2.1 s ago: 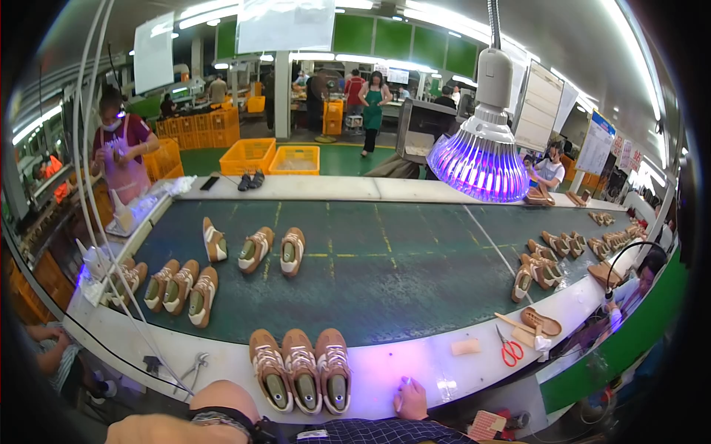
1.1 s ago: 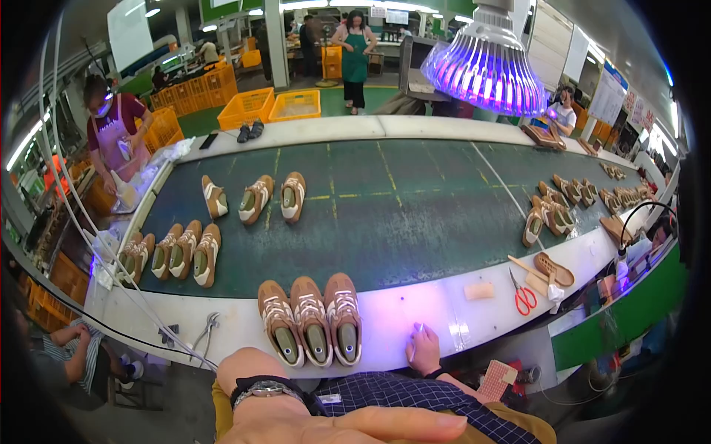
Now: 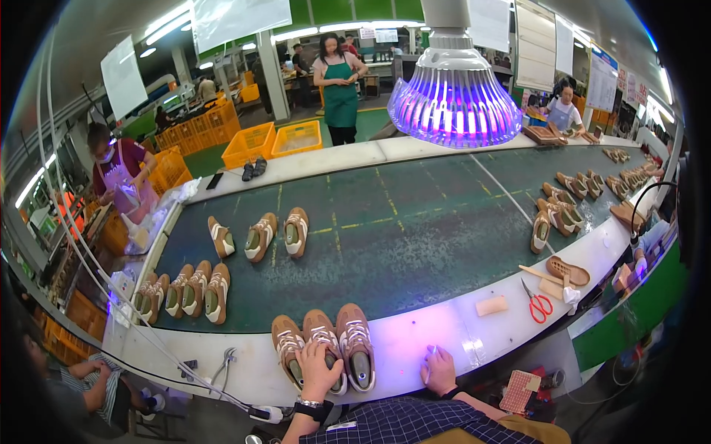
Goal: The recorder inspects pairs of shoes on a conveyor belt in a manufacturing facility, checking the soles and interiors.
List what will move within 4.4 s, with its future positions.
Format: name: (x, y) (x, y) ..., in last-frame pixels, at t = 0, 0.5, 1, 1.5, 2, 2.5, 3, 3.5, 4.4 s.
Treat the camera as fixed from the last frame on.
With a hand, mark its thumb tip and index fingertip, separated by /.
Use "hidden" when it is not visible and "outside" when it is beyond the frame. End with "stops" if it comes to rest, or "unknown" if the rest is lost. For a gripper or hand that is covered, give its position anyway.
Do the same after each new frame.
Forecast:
small brown and silver snack wrapper: hidden hidden hidden (376, 163) (392, 196) (394, 228) (386, 353) (398, 361) (409, 382)
thin white pen-like tool: (432, 351) (436, 351) (440, 350) (437, 201) (412, 184) hidden hidden hidden hidden
left hand: (341, 362)/(329, 347) (346, 364)/(328, 345) (349, 366)/(332, 346) (351, 366)/(335, 346) (352, 373)/(336, 353) (356, 365)/(338, 347) (387, 361)/(386, 352) (396, 366)/(395, 362) (402, 379)/(400, 375)
right hand: (424, 366)/(427, 359) (428, 366)/(431, 360) (438, 358)/(439, 351) (424, 207)/(424, 210) (397, 186)/(399, 192) (402, 226)/(403, 231) (391, 355)/(393, 354) (402, 356)/(404, 357) (409, 379)/(408, 375)

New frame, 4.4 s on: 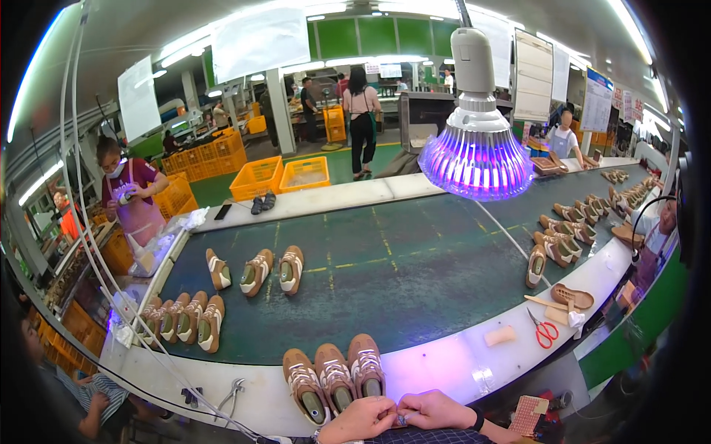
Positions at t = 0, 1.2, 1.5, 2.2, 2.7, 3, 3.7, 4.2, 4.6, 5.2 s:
small brown and silver snack wrapper: (399, 417) (406, 411) (408, 405) (405, 410) (404, 425) (405, 424) (412, 409) hidden hidden hidden
left hand: (394, 414)/(391, 411) (402, 409)/(397, 413) (401, 403)/(401, 403) (394, 403)/(395, 405) (395, 422)/(389, 425) (399, 420)/(390, 424) (410, 412)/(401, 417) (413, 394)/(405, 400) (416, 364)/(411, 375) (416, 357)/(418, 364)
right hand: (401, 414)/(400, 411) (404, 405)/(404, 405) (407, 400)/(407, 401) (404, 407)/(398, 405) (405, 421)/(407, 419) (403, 420)/(403, 419) (407, 404)/(406, 409) (412, 391)/(408, 395) (423, 361)/(419, 367) (431, 348)/(431, 356)

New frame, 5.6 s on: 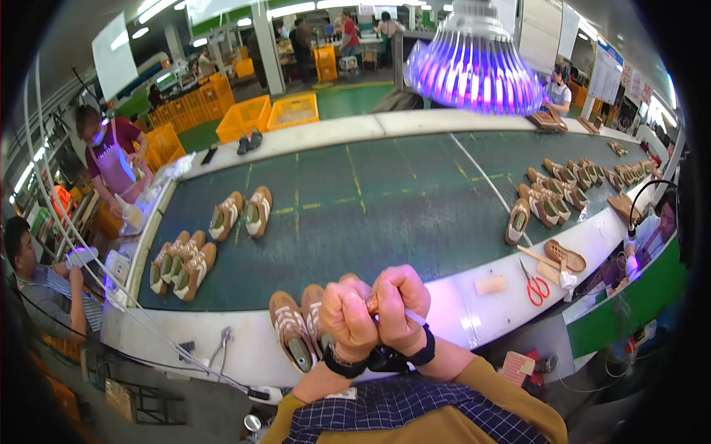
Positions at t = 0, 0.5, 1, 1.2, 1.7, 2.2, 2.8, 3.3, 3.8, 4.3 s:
small brown and silver snack wrapper: (372, 304) (365, 294) (374, 293) (377, 292) (382, 283) (378, 262) (365, 163) (364, 176) (360, 174) (373, 212)
thin white pen-like tool: (414, 317) (405, 296) hidden hidden hidden hidden hidden hidden hidden hidden
left hand: (356, 294)/(361, 303) (342, 288)/(351, 295) (356, 289)/(363, 295) (358, 287)/(367, 293) (358, 278)/(366, 286) (374, 265)/(376, 248) (360, 169)/(362, 157) (368, 184)/(367, 170) (359, 181)/(357, 173) (367, 220)/(368, 213)
right hand: (384, 285)/(381, 291) (380, 271)/(373, 278) (387, 266)/(381, 273) (388, 264)/(381, 272) (394, 256)/(388, 266) (391, 236)/(386, 246) (380, 144)/(373, 156) (382, 160)/(375, 168) (374, 163)/(368, 167) (385, 207)/(382, 205)

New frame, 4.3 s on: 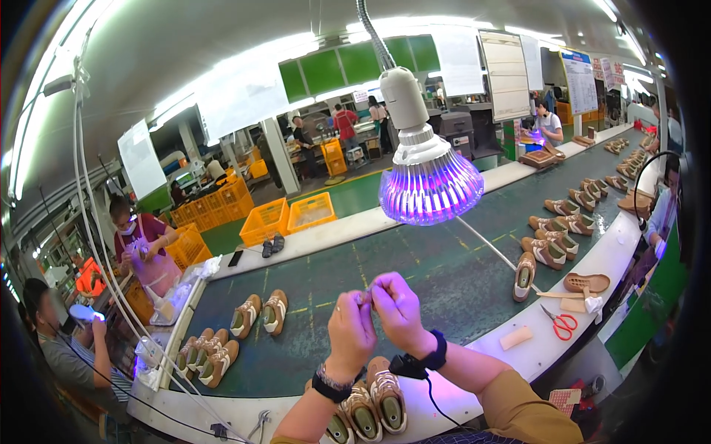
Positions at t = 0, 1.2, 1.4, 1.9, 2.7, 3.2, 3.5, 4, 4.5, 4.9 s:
small brown and silver snack wrapper: (368, 295) (542, 295) (548, 281) (558, 288) hidden hidden hidden hidden hidden hidden
thin white pen-like tool: hidden (578, 302) (580, 283) (593, 276) (570, 280) (559, 297) (558, 277) hidden hidden hidden
left hand: (364, 303)/(364, 297) (545, 292)/(537, 290) (550, 276)/(542, 278) (552, 289)/(556, 274) (588, 333)/(590, 323) (568, 357)/(568, 351) (565, 334)/(569, 322) (561, 275)/(558, 262) (537, 240)/(537, 236) (548, 249)/(546, 243)
right hand: (377, 290)/(376, 289) (542, 298)/(551, 286) (547, 285)/(554, 271) (558, 290)/(564, 273) (605, 314)/(604, 312) (591, 339)/(593, 335) (587, 320)/(588, 314) (565, 265)/(567, 261) (542, 237)/(542, 238) (555, 234)/(553, 239)

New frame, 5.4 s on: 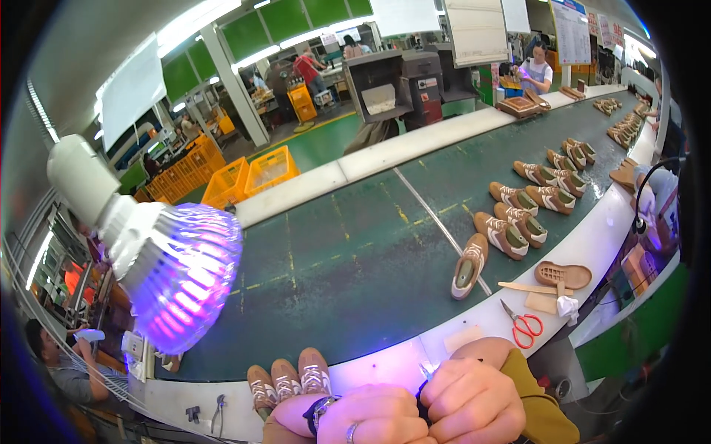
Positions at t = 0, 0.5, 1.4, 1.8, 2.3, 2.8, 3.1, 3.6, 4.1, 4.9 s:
small brown and silver snack wrapper: hidden hidden hidden hidden (408, 393) (365, 367) (384, 383) (434, 429) (463, 442) outside
thin white pen-like tool: (427, 372) (392, 435) (422, 421) (451, 406) (473, 405) (456, 424) (449, 431) (442, 438) hidden hidden
left hand: (375, 417)/(374, 387) outside outside outside (410, 386)/(407, 382) (373, 370)/(377, 370) (377, 387)/(379, 391) (388, 429)/(388, 433) unknown
right hand: outside/(448, 442) outside outside outside (416, 398)/(421, 387) (381, 366)/(380, 354) (394, 387)/(397, 383) (439, 436)/(443, 432) (473, 443)/(475, 440) outside

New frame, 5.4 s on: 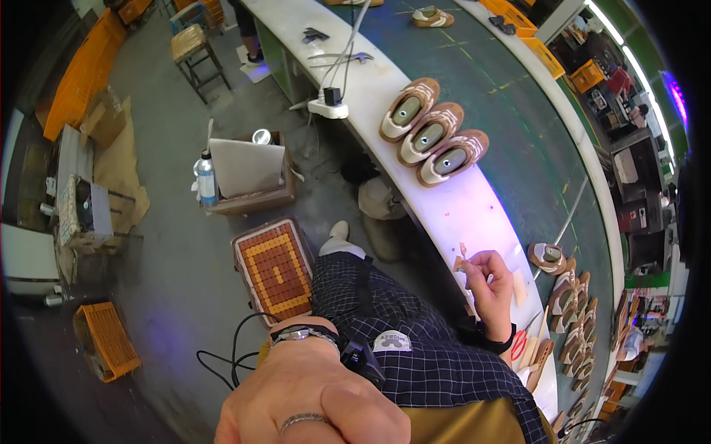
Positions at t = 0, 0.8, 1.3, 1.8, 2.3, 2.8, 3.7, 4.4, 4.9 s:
small brown and silver snack wrapper: (460, 260) (370, 218) (331, 201) (295, 158) (280, 147) hidden hidden hidden hidden
left hand: outside (396, 261)/(394, 258) (315, 219)/(306, 213) (284, 249)/(258, 265) (295, 252)/(260, 270) (294, 253)/(259, 269) (306, 203)/(304, 211) (448, 167)/(451, 157) (430, 159)/(435, 131)
right hand: (467, 268)/(468, 266) (403, 268)/(405, 262) (337, 206)/(338, 207) (298, 158)/(302, 160) (283, 149)/(285, 149) (295, 150)/(294, 155) (412, 215)/(401, 214) (519, 251)/(517, 253) (530, 233)/(524, 243)

